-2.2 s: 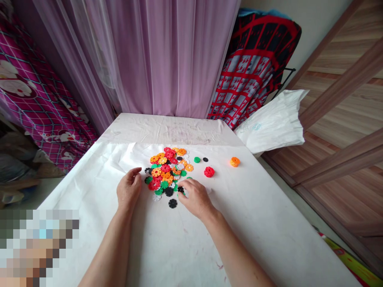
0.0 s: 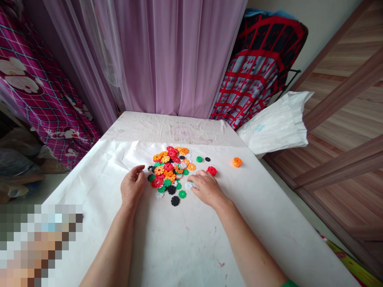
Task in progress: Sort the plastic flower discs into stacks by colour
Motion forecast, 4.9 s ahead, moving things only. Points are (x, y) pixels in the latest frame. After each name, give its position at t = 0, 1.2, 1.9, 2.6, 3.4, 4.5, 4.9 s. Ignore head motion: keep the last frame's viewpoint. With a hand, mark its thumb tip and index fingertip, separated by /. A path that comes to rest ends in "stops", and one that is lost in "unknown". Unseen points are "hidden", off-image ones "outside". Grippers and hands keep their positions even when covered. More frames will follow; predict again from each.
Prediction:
white flower disc: (190, 185) (209, 187) hidden hidden hidden hidden hidden
white flower disc: hidden (182, 165) (182, 165) (183, 165) (212, 186) hidden hidden
white flower disc: hidden hidden hidden hidden hidden (181, 166) (201, 170)
right hand: (194, 187)/(188, 184) (211, 193)/(206, 184) (206, 183)/(202, 177) (185, 170)/(180, 164) (213, 190)/(210, 185) (184, 169)/(179, 166) (202, 174)/(198, 169)

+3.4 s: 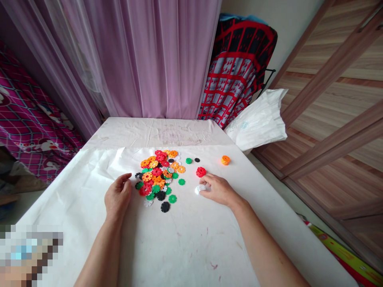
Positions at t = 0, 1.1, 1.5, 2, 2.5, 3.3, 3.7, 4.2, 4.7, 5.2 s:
white flower disc: hidden (171, 171) (190, 172) (202, 188) hidden hidden hidden hidden hidden hidden
white flower disc: hidden hidden hidden hidden hidden hidden hidden (175, 171) (202, 185) (204, 185)
right hand: (203, 192)/(201, 187) (174, 173)/(169, 170) (191, 176)/(187, 172) (205, 191)/(201, 186) (215, 193)/(207, 196) (178, 189)/(172, 188) (168, 179)/(168, 173) (174, 173)/(173, 176) (204, 184)/(202, 184) (202, 189)/(200, 182)

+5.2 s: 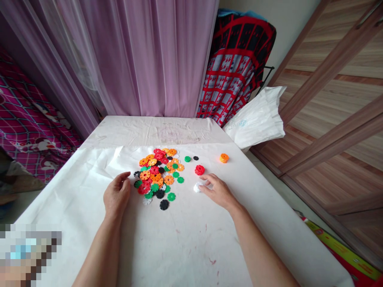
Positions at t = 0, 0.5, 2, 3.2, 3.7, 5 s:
white flower disc: hidden hidden (175, 192) (195, 185) (199, 186) hidden
left hand: (126, 180)/(129, 175) (126, 181)/(129, 175) (156, 198)/(156, 184) (154, 205)/(156, 192) (128, 197)/(126, 187) (129, 197)/(128, 187)
right hand: (201, 187)/(199, 180) (198, 191)/(196, 181) (175, 197)/(169, 194) (193, 186)/(191, 181) (201, 186)/(198, 182) (208, 183)/(203, 181)

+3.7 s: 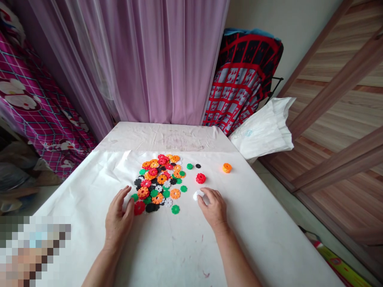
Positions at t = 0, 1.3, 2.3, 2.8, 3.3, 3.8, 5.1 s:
white flower disc: (168, 203) (168, 203) (170, 203) (203, 193) (199, 194) hidden hidden
left hand: (130, 198)/(129, 189) (132, 199)/(132, 189) (135, 198)/(137, 188) stops
right hand: (201, 195)/(198, 190) (208, 192)/(203, 189) (171, 206)/(170, 199) (201, 195)/(202, 185) (200, 201)/(203, 187) (198, 198)/(200, 184) (210, 192)/(208, 190)

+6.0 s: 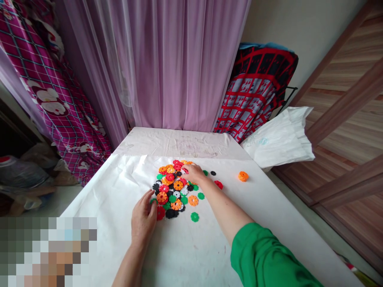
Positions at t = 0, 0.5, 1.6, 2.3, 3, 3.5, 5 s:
stack of red flower discs: (219, 185) (219, 185) (219, 185) (219, 185) (219, 185) (219, 185) (228, 172)
red flower disc: (185, 170) (216, 172) (216, 182) hidden hidden hidden hidden
red flower disc: hidden hidden (184, 181) (184, 181) (196, 173) (219, 180) hidden
right hand: (182, 176)/(181, 172) (214, 170)/(212, 168) (217, 188)/(210, 184) (190, 184)/(184, 180) (199, 172)/(195, 168) (220, 181)/(218, 180) (227, 177)/(226, 172)

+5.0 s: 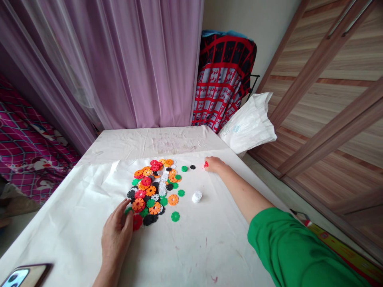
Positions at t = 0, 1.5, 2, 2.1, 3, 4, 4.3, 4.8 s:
stack of white flower discs: (197, 197) (197, 197) (197, 197) (197, 197) (201, 177) (202, 171) stops
right hand: (207, 169)/(205, 164) (221, 173)/(218, 172) (223, 171)/(218, 169) (222, 173)/(218, 171) (199, 180)/(202, 171) (201, 173)/(204, 169) (206, 181)/(203, 181) (205, 173)/(202, 174)

